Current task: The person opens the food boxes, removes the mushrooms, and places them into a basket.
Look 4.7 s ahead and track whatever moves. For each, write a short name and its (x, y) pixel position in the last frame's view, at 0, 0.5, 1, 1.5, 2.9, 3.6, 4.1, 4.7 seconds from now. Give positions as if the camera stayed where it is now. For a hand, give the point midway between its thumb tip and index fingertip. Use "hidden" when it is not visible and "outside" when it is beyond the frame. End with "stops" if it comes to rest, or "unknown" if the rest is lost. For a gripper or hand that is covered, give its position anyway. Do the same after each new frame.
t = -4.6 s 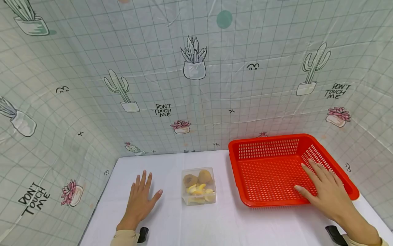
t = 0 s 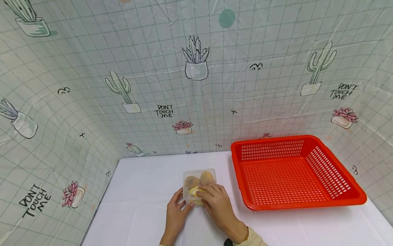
clear plastic hinged box lid: (200, 184) (200, 185) (200, 184) (199, 185) (198, 178) (196, 170) (197, 166) (197, 163)
left hand: (191, 193) (191, 193) (192, 194) (192, 194) (185, 189) stops
right hand: (201, 196) (200, 196) (201, 195) (202, 196) (199, 182) (209, 166) (213, 159) (214, 155)

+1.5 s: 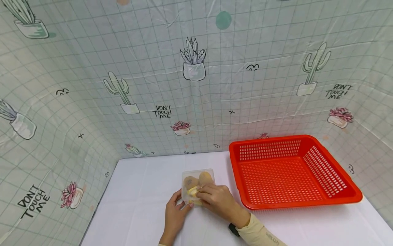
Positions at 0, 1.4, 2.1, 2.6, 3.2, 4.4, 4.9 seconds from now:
clear plastic hinged box lid: (198, 184) (197, 178) (195, 170) (195, 166) (195, 163) stops
left hand: (190, 194) (183, 189) stops
right hand: (200, 196) (198, 182) (207, 166) (212, 159) (212, 155) (213, 167) (197, 186)

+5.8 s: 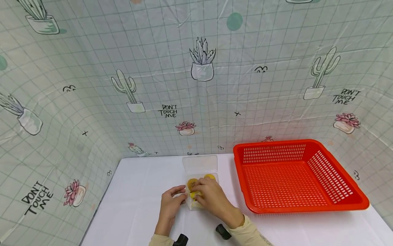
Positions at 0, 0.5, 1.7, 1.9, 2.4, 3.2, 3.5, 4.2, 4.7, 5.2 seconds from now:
small yellow and white mushroom: hidden (197, 193) (197, 191) (197, 190) (199, 187) (199, 184) (201, 183) (231, 178) (273, 170) (293, 186)
right hand: (196, 192) (196, 191) (198, 186) (198, 185) (200, 182) (203, 180) (205, 180) (235, 175) (277, 166) (282, 164)

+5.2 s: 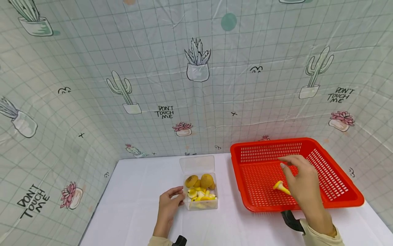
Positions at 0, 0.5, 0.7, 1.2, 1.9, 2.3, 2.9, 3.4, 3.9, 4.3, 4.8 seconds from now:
large yellow-brown mushroom: (192, 181) (192, 181) (192, 181) (192, 181) (192, 181) (191, 183) (191, 183) (192, 182) (194, 179) (195, 178) (204, 181)
right hand: (278, 163) (228, 183) (221, 185) (208, 185) (199, 182) (194, 182) (193, 179) (195, 178) (195, 172) (197, 170) (208, 173)

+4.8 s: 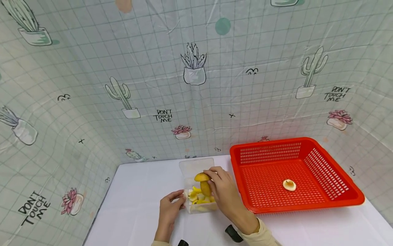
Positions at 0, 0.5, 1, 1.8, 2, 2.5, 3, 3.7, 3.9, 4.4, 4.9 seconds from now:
large yellow-brown mushroom: (204, 183) (226, 180) (245, 177) (265, 175) (276, 174) (297, 186) stops
right hand: (207, 175) (230, 173) (249, 170) (269, 168) (276, 164) (236, 184) (218, 189) (210, 187) stops

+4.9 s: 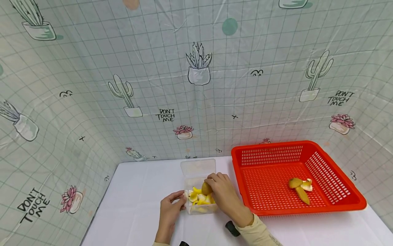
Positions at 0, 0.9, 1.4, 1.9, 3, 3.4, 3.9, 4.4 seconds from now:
large yellow-brown mushroom: (207, 187) (209, 187) (213, 186) (224, 185) (263, 174) (263, 201) stops
right hand: (210, 186) (211, 185) (215, 187) (228, 185) (267, 174) (264, 173) (229, 188) (213, 191)

